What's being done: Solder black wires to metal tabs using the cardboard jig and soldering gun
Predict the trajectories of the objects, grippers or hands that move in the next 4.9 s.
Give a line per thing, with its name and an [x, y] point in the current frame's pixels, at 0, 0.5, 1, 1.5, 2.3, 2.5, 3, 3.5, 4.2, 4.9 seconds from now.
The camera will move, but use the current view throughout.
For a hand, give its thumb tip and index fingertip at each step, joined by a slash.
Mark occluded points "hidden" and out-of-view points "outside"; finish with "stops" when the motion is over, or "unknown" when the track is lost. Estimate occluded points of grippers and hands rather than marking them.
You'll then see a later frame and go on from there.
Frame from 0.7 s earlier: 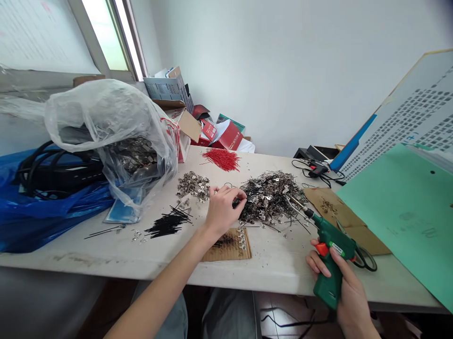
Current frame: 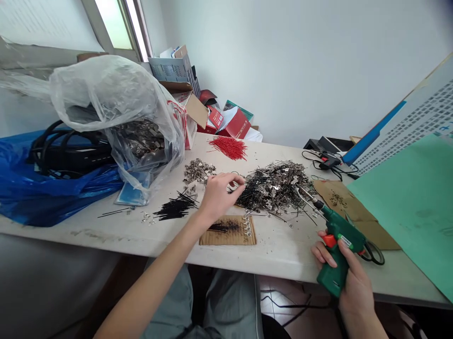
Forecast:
green soldering gun: [341, 239] [340, 238] [340, 238] [341, 238] [341, 238] [343, 239] [338, 308] [332, 309] [313, 301] [312, 295]
black wire with metal tab: hidden hidden hidden [229, 229] [239, 229] [240, 228] [240, 229] stops
left hand: [243, 186]/[244, 188] [215, 223]/[212, 227] [216, 223]/[211, 228] [222, 231]/[226, 231] [230, 231]/[235, 231] [232, 228]/[235, 229] [232, 230]/[237, 230] [232, 231]/[237, 231] [232, 231]/[234, 232] [234, 233]/[234, 234]
right hand: [337, 237]/[330, 232] [336, 237]/[326, 231] [337, 238]/[330, 232] [337, 238]/[329, 232] [338, 238]/[328, 231] [336, 242]/[330, 236] [319, 306]/[311, 301] [317, 309]/[312, 306] [301, 298]/[295, 303] [298, 300]/[300, 311]

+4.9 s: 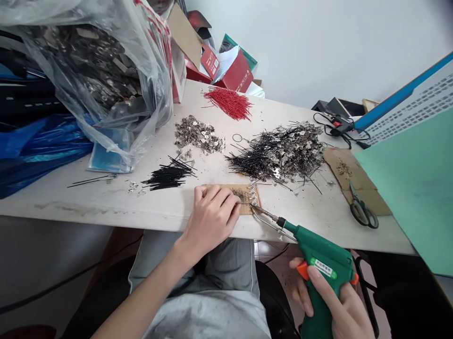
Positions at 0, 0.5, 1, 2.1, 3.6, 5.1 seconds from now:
green soldering gun: [321, 262] [325, 263] [325, 263] [327, 263] [325, 263] [354, 221]
right hand: [308, 268]/[304, 274] [308, 265]/[304, 277] [311, 267]/[305, 277] [312, 285]/[312, 281] [311, 268]/[307, 273] [344, 223]/[339, 218]

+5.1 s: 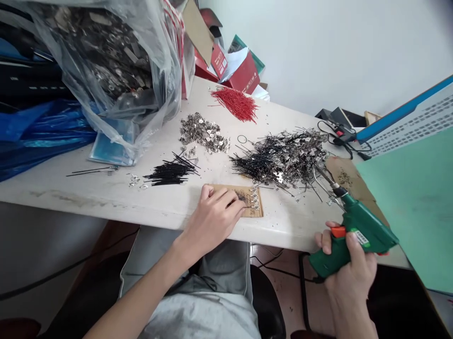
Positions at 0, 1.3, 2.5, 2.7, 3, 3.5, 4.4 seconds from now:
green soldering gun: [357, 232] [353, 222] [353, 223] [353, 223] [353, 223] [355, 224] [353, 240]
black wire with metal tab: [248, 207] [260, 156] hidden hidden hidden hidden hidden
black wire with metal tab: hidden hidden hidden hidden hidden [226, 197] [246, 200]
left hand: [243, 208]/[241, 210] [261, 153]/[260, 159] [241, 180]/[237, 184] [216, 196]/[213, 200] [217, 195]/[213, 200] [216, 194]/[211, 200] [235, 198]/[239, 201]
right hand: [347, 232]/[341, 228] [349, 224]/[337, 215] [350, 225]/[338, 218] [348, 226]/[339, 217] [347, 226]/[339, 217] [348, 226]/[339, 216] [344, 243]/[331, 233]

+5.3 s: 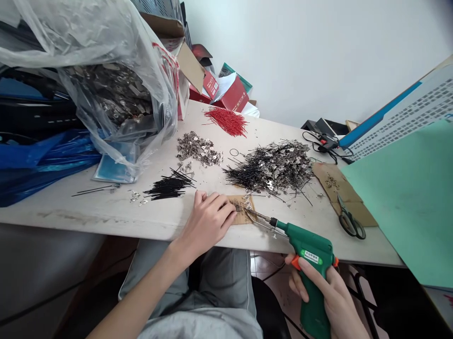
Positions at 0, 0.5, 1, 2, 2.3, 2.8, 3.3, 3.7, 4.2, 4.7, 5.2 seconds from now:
green soldering gun: [309, 252] [309, 252] [308, 254] [310, 258] [310, 258] [310, 258] [308, 264] [320, 271] [350, 219] stops
black wire with metal tab: [239, 209] [242, 208] [243, 208] [241, 207] [242, 207] [242, 207] [242, 208] [242, 209] [242, 208] [259, 169] hidden
left hand: [235, 210]/[232, 214] [239, 207]/[234, 215] [239, 207]/[236, 215] [238, 205]/[234, 214] [238, 205]/[234, 214] [238, 205]/[233, 214] [239, 205]/[234, 214] [238, 205]/[234, 214] [237, 205]/[233, 213] [264, 166]/[261, 174] [257, 150]/[254, 153]
right hand: [300, 256]/[291, 261] [301, 256]/[295, 267] [297, 255]/[291, 265] [295, 259]/[290, 269] [296, 260]/[290, 266] [297, 262]/[294, 274] [292, 265]/[285, 274] [300, 271]/[298, 269] [337, 215]/[336, 213] [339, 216]/[330, 210] [338, 216]/[330, 213]

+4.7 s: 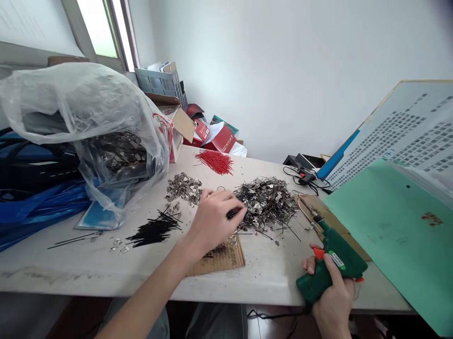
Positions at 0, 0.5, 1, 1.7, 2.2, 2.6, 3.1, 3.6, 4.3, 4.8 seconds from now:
green soldering gun: [335, 256] [334, 255] [333, 257] [333, 257] [332, 255] [331, 256] [331, 258] [308, 306] [292, 299] [293, 301]
black wire with metal tab: hidden hidden hidden [208, 252] [212, 248] [223, 240] [225, 239] [225, 242] [224, 244] [227, 245]
left hand: [245, 207]/[243, 214] [238, 192]/[237, 194] [199, 251]/[193, 260] [199, 255]/[194, 259] [201, 254]/[196, 258] [214, 243]/[214, 246] [221, 241]/[224, 244] [221, 241]/[225, 246] [219, 243]/[221, 248] [223, 244]/[225, 249]
right hand: [325, 254]/[317, 248] [324, 254]/[317, 251] [321, 256]/[321, 255] [321, 257]/[320, 258] [320, 257]/[320, 257] [320, 256]/[318, 256] [323, 258]/[320, 256] [294, 314]/[300, 313] [281, 305]/[280, 312] [281, 304]/[278, 319]

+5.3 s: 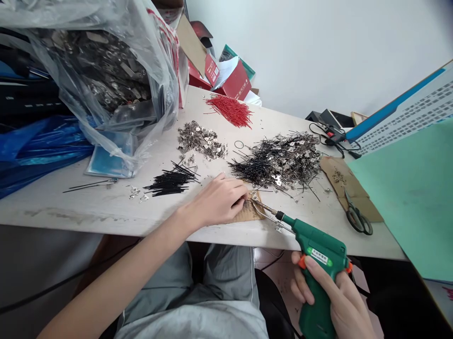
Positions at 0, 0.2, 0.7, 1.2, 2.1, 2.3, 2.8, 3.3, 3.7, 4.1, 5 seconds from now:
green soldering gun: [317, 251] [318, 251] [317, 251] [316, 250] [316, 250] [317, 251] [316, 251] [309, 262] [354, 258] [359, 226] [360, 225]
black wire with metal tab: [248, 198] [248, 198] [249, 198] [250, 198] [250, 198] [250, 198] [250, 198] [250, 198] [250, 196] [250, 195] [285, 149]
left hand: [245, 197]/[246, 201] [243, 198]/[246, 202] [243, 199]/[246, 202] [246, 198]/[242, 201] [249, 196]/[242, 198] [249, 196]/[242, 198] [249, 196]/[243, 198] [249, 197]/[242, 199] [248, 196]/[242, 199] [248, 195]/[242, 200] [286, 148]/[279, 154]
right hand: [306, 258]/[299, 257] [305, 256]/[297, 260] [305, 253]/[294, 252] [305, 254]/[296, 253] [307, 252]/[294, 252] [305, 252]/[294, 252] [305, 252]/[293, 251] [293, 263]/[286, 261] [333, 255]/[328, 249] [346, 226]/[340, 219] [348, 222]/[342, 215]

